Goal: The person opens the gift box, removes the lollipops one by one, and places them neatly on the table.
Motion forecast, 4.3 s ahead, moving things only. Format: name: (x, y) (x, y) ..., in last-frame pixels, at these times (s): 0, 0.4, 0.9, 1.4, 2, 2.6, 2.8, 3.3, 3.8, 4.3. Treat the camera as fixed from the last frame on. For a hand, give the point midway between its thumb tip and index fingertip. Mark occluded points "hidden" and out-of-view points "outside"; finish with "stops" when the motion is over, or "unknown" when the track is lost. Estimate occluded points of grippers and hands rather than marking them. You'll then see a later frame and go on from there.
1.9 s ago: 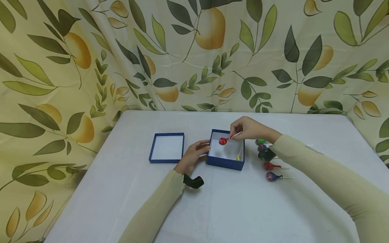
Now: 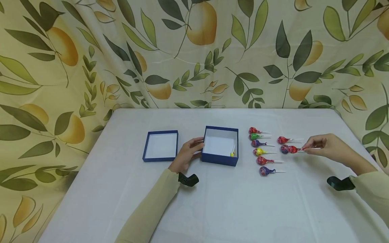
red lollipop: (294, 149) (293, 155) (289, 157) stops
right hand: (310, 151) (310, 156) (305, 159) (306, 159) (314, 155) (303, 141) (290, 137) (256, 135) (236, 145) (235, 149)

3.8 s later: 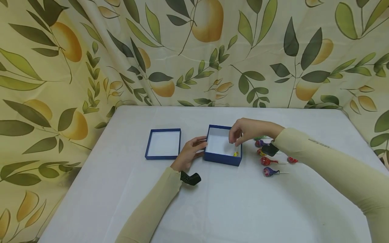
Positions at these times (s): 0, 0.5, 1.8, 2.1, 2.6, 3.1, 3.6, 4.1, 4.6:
yellow lollipop: (236, 154) (236, 154) (232, 154) (230, 153) (227, 153) (224, 148) (225, 141) (240, 134) (271, 140)
right hand: (240, 145) (239, 149) (240, 153) (237, 152) (235, 150) (233, 144) (236, 138) (253, 132) (286, 140)

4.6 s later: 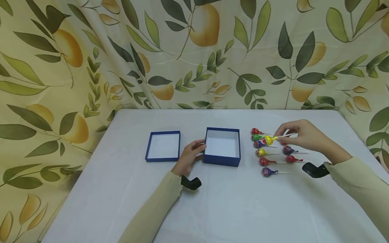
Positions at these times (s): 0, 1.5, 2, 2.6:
yellow lollipop: (268, 140) (294, 168) stops
right hand: (282, 140) (308, 169) (310, 169) (315, 169)

